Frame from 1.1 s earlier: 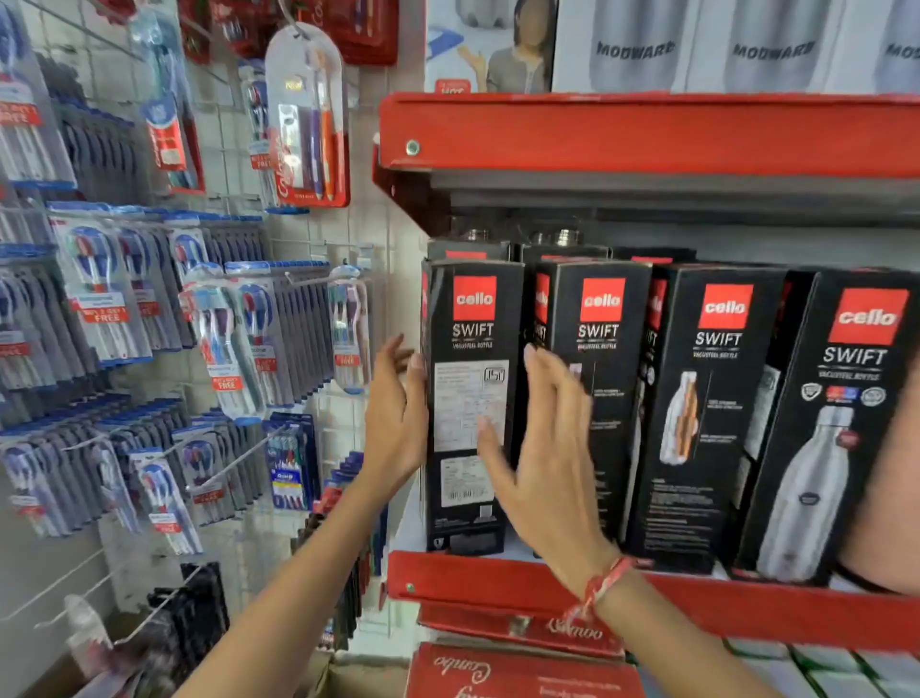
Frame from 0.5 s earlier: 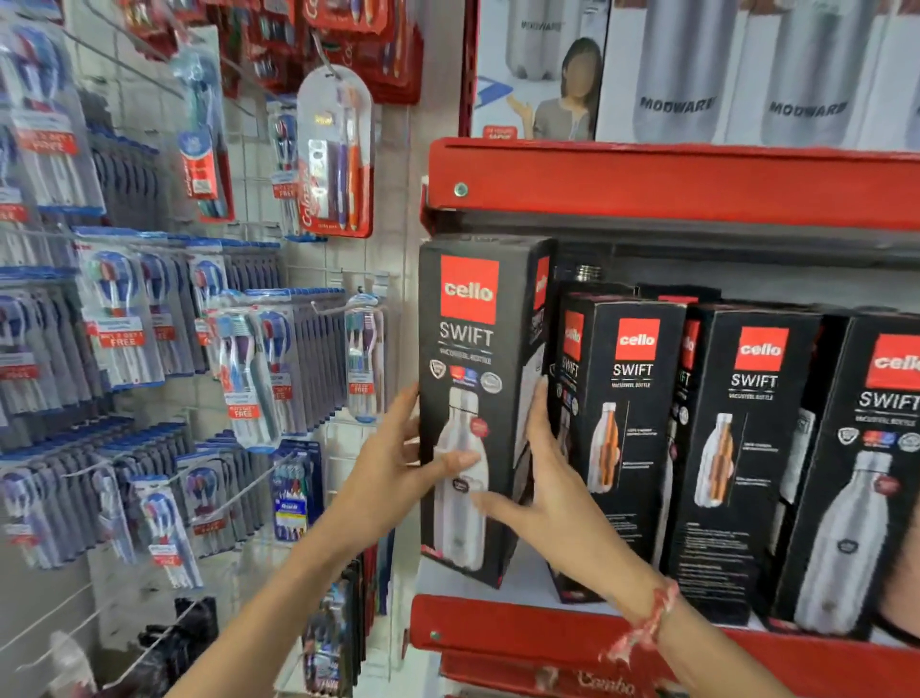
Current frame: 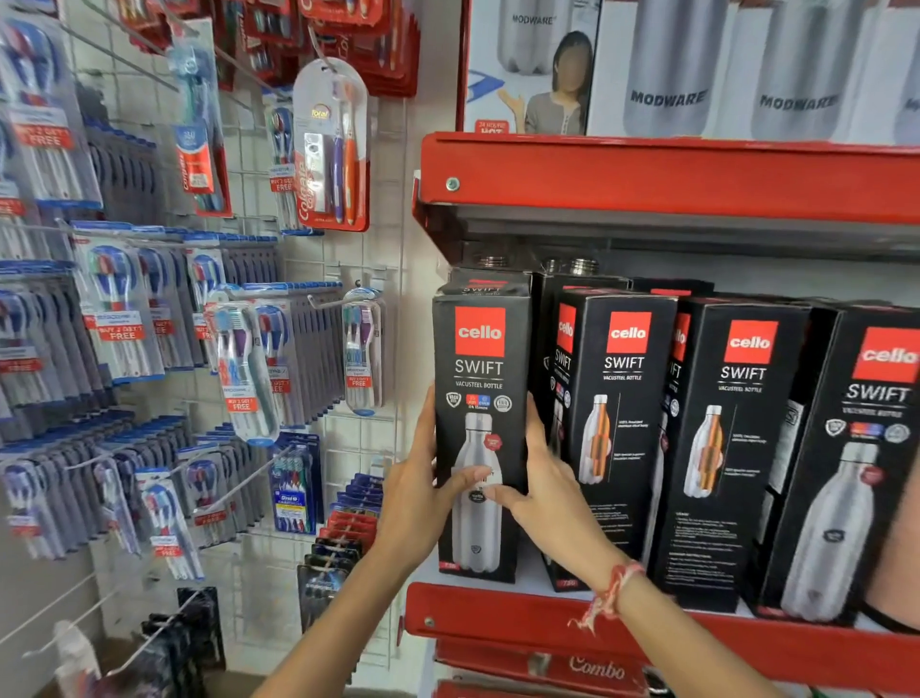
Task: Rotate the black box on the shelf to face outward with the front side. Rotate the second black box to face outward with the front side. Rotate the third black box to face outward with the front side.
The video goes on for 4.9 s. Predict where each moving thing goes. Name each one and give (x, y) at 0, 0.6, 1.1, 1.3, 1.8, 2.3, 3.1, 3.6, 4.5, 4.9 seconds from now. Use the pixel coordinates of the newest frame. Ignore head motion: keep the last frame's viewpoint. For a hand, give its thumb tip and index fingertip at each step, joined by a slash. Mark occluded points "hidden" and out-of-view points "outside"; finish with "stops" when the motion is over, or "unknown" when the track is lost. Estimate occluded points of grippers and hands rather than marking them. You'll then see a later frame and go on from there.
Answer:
black Cello Swift bottle box: (612, 435) (615, 433) (643, 425) (650, 464) (603, 428) (585, 435) (599, 438) stops
black Cello Swift bottle box: (722, 452) (722, 452) (722, 452) (722, 452) (722, 452) (743, 448) (792, 444) (743, 440) (712, 448) (712, 448)
left hand: (487, 468)/(434, 381) (486, 448)/(442, 393) (606, 454)/(541, 371) (638, 500)/(593, 410) (632, 441)/(564, 366) (567, 446)/(545, 389) (800, 522)/(685, 383) (748, 477)/(671, 375) (467, 453)/(459, 413) (430, 477)/(440, 448)
right hand: (487, 486)/(527, 386) (554, 447)/(623, 380) (608, 469)/(715, 351) (689, 524)/(740, 354) (610, 447)/(658, 344) (669, 411)/(694, 345) (812, 472)/(906, 331) (735, 422)/(804, 327) (527, 487)/(545, 426) (480, 492)/(528, 443)

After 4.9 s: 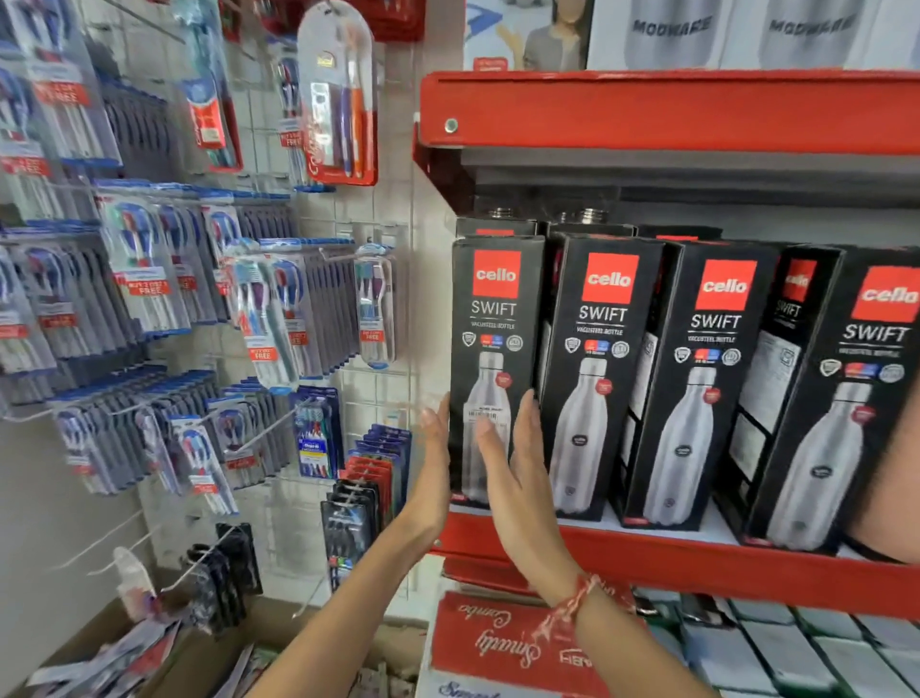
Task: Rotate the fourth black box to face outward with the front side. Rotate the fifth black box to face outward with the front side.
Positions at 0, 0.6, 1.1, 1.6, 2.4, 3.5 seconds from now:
left hand: (434, 408)/(446, 388) (441, 423)/(441, 397) (576, 451)/(541, 442) (540, 473)/(529, 462) (675, 459)/(625, 458) (838, 481)/(747, 478)
right hand: (479, 420)/(528, 381) (574, 413)/(574, 390) (621, 442)/(609, 437) (676, 463)/(614, 471) (732, 463)/(696, 467) (876, 482)/(825, 476)

